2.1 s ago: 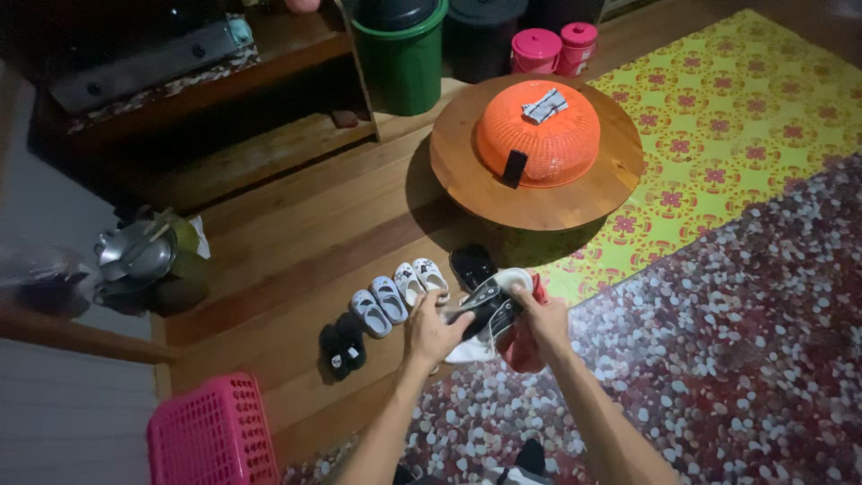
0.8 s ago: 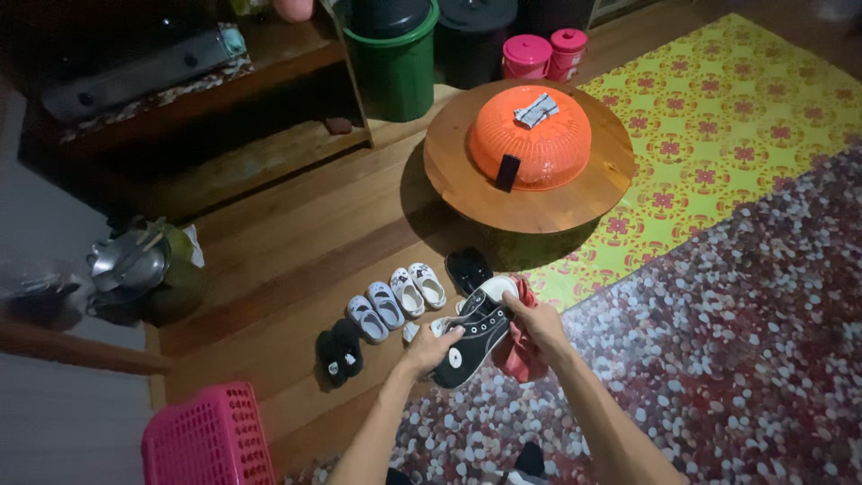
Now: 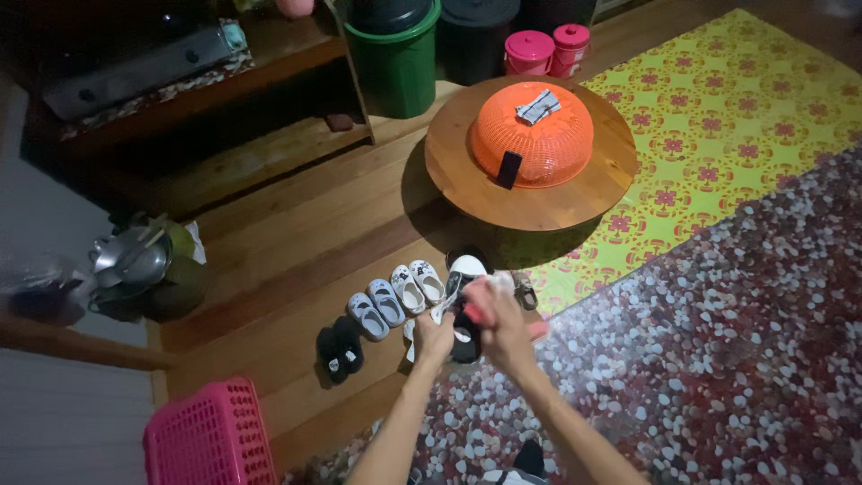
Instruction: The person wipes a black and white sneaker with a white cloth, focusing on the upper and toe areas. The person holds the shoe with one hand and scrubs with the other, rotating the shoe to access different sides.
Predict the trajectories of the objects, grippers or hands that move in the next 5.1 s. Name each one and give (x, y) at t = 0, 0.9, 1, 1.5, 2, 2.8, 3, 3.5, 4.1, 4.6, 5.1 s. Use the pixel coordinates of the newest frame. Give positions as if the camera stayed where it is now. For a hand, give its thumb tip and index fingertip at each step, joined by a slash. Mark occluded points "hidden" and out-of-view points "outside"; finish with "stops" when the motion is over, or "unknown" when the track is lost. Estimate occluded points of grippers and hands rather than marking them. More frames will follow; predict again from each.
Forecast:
black and white high-top sneaker: (463, 304) (458, 322) (460, 320) (463, 326) (460, 321) (458, 307) (463, 291) (468, 294) (473, 291) (467, 299) (473, 303)
white and red cloth: (501, 302) (497, 303) (516, 285) (512, 300) (500, 309) (488, 303) (495, 294) (493, 286) (497, 286) (491, 289) (504, 276)
left hand: (449, 311)/(445, 308) (448, 309)/(442, 310) (451, 309)/(445, 310) (451, 312)/(446, 313) (452, 305)/(448, 308) (452, 296)/(450, 299) (457, 290)/(450, 289) (459, 290)/(462, 293) (462, 289)/(468, 294) (458, 291)/(463, 297) (462, 293)/(461, 298)
right hand: (489, 322)/(475, 286) (493, 321)/(485, 299) (501, 316)/(490, 292) (500, 329)/(490, 310) (491, 338)/(475, 316) (480, 333)/(476, 306) (486, 331)/(465, 311) (485, 325)/(469, 298) (487, 324)/(467, 302) (485, 323)/(464, 303) (493, 313)/(480, 290)

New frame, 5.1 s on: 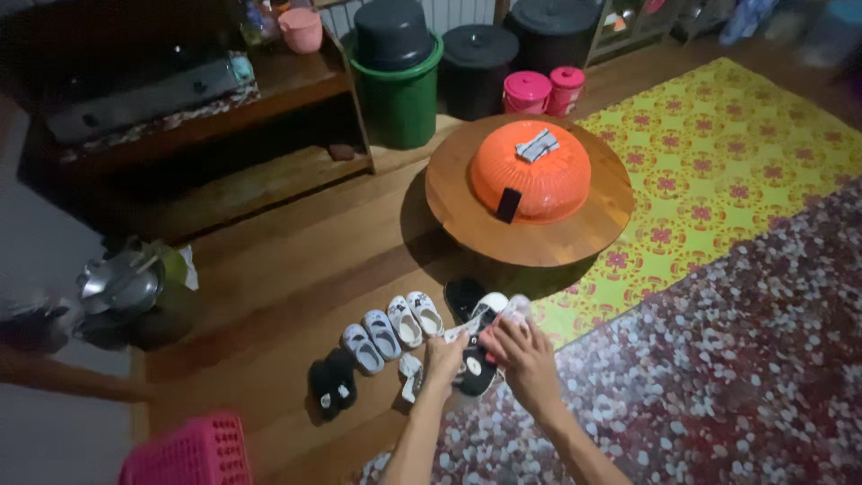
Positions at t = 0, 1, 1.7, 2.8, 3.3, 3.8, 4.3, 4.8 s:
black and white high-top sneaker: (475, 345) (472, 328) (479, 342) (471, 348) stops
right hand: (498, 358)/(485, 334) (489, 350)/(483, 327) (501, 344)/(486, 325) (493, 365)/(476, 342) (486, 371)/(467, 347) (487, 368)/(470, 344) (497, 357)/(485, 337) (500, 354)/(495, 331)

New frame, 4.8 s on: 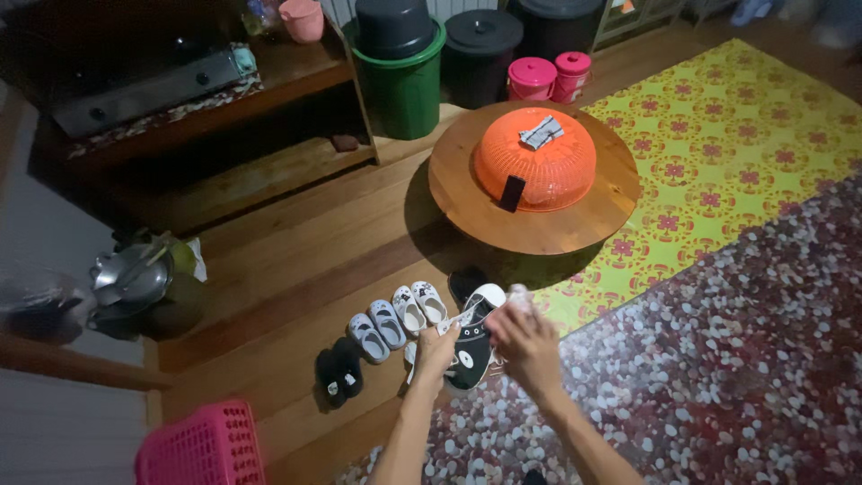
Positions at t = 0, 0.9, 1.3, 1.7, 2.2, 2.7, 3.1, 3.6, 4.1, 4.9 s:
black and white high-top sneaker: (470, 338) (468, 337) (468, 338) (470, 339) (461, 316) (450, 312) (451, 306) (467, 309) (469, 312) (459, 315)
white and red cloth: (513, 309) (499, 317) (506, 311) (502, 321) (487, 333) (479, 342) (480, 334) (491, 317) (495, 321) (485, 335)
left hand: (457, 325)/(462, 331) (460, 323)/(464, 327) (460, 323)/(465, 327) (457, 326)/(461, 331) (444, 326)/(448, 331) (433, 322)/(439, 333) (431, 317)/(441, 328) (446, 320)/(448, 324) (449, 323)/(456, 326) (439, 321)/(443, 331)
right hand: (501, 342)/(495, 320) (492, 358)/(474, 329) (481, 348)/(469, 324) (488, 355)/(474, 325) (477, 372)/(468, 342) (470, 380)/(459, 352) (472, 383)/(456, 357) (487, 356)/(469, 326) (489, 359)/(466, 325) (463, 375)/(453, 352)

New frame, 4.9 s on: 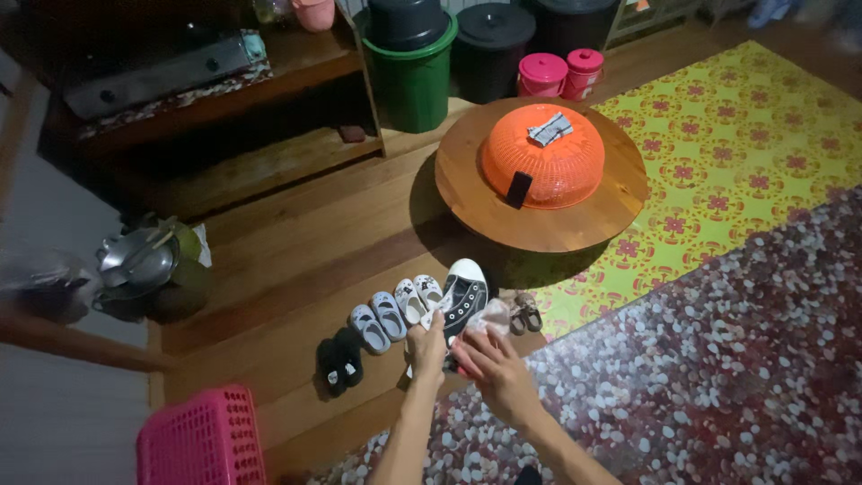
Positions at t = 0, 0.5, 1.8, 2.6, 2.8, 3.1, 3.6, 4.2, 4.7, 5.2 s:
black and white high-top sneaker: (461, 306) (464, 323) (463, 342) (458, 336) (457, 339) (464, 347) (461, 341) (462, 344) (464, 346) (464, 336)
white and red cloth: (486, 326) (491, 317) (517, 307) (491, 323) (496, 314) (506, 310) (494, 319) stops
left hand: (441, 312)/(445, 321) (448, 320)/(448, 324) (443, 326)/(450, 329) (442, 323)/(449, 330) (442, 323)/(448, 330) (453, 326)/(454, 327) stops
right hand: (464, 365)/(455, 342) (478, 355)/(465, 334) (495, 335)/(491, 314) (485, 366)/(461, 349) (482, 357)/(466, 339) (492, 349)/(476, 332) (483, 365)/(457, 346) (483, 362)/(463, 334) (478, 356)/(466, 331) (467, 363)/(449, 342)

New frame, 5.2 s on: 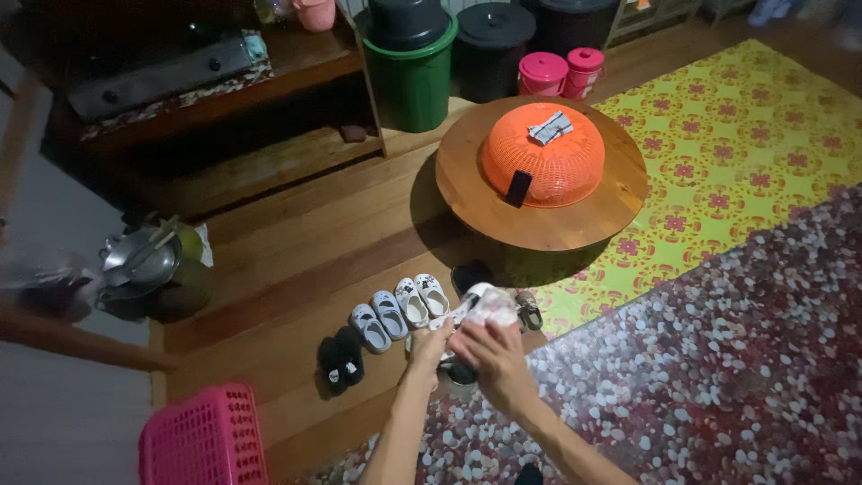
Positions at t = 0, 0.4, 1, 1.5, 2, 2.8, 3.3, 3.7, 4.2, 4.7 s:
black and white high-top sneaker: (463, 333) (458, 322) (456, 317) (455, 322) (455, 331) (462, 338) (459, 338) (459, 318) (455, 330) (467, 348)
white and red cloth: (492, 314) (492, 318) (481, 330) (482, 318) (489, 314) (507, 313) (500, 314) (483, 325) (491, 324) (527, 339)
left hand: (449, 320)/(454, 322) (439, 316)/(445, 318) (431, 314)/(434, 311) (435, 317)/(439, 315) (443, 316)/(449, 324) (449, 320)/(450, 318) (455, 322)/(460, 323) (445, 318)/(448, 321) (443, 318)/(450, 325) (446, 330)/(453, 332)
right hand: (466, 359)/(449, 338) (478, 356)/(463, 334) (465, 379)/(456, 356) (480, 362)/(464, 345) (476, 357)/(462, 339) (483, 347)/(472, 324) (478, 353)/(460, 324) (467, 363)/(443, 346) (482, 367)/(458, 347) (530, 312)/(524, 306)

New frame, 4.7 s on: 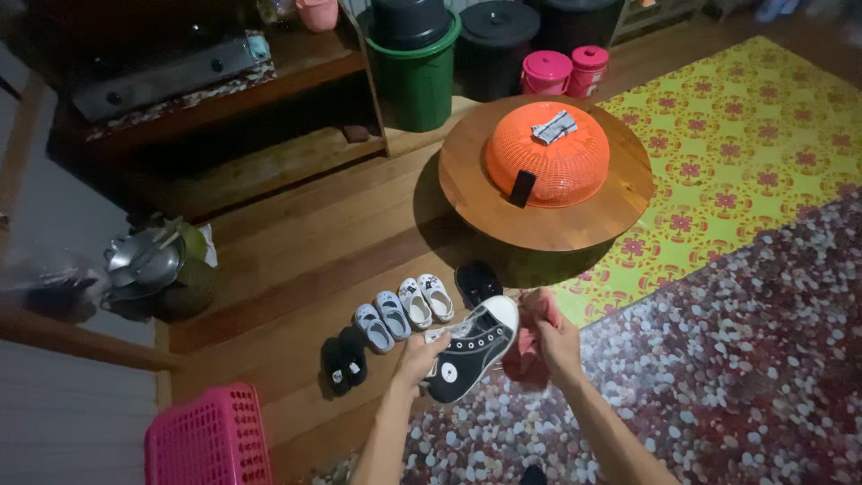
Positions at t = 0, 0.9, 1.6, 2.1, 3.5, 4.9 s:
black and white high-top sneaker: (470, 352) (483, 354) (491, 354) (477, 356) (457, 345) (456, 349)
white and red cloth: (531, 342) (537, 353) (529, 362) (530, 319) (520, 368) (510, 337)
left hand: (448, 333)/(456, 335) (466, 347)/(456, 323) (501, 391)/(484, 316) (465, 381)/(480, 320) (442, 365)/(472, 325) (441, 363)/(472, 329)
right hand: (534, 315)/(528, 309) (529, 313)/(526, 310) (523, 324)/(519, 323) (519, 343)/(507, 314) (526, 347)/(520, 336) (497, 383)/(492, 344)

